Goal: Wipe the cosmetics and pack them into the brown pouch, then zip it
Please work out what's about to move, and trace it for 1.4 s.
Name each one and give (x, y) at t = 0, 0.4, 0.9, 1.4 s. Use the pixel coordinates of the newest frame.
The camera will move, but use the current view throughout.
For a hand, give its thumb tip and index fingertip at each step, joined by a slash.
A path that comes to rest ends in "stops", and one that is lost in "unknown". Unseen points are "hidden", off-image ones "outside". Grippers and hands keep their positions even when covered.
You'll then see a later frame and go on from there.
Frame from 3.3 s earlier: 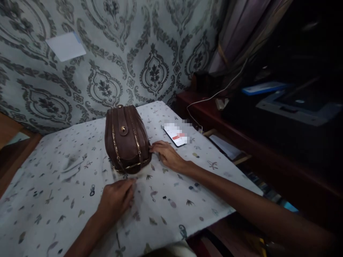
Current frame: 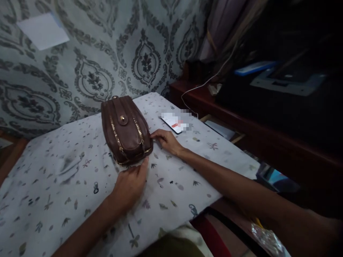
left hand: (140, 171)/(146, 157) (148, 161)/(148, 149) (156, 161)/(151, 143) (163, 153)/(150, 139)
right hand: (159, 139)/(150, 138) (160, 138)/(149, 129) stops

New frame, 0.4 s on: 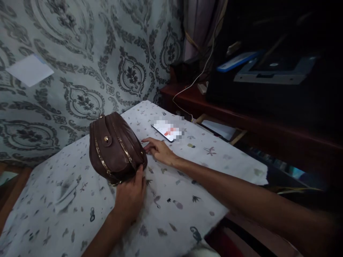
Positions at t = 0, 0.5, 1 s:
left hand: (141, 178)/(141, 164) (150, 177)/(143, 157) (156, 167)/(142, 152)

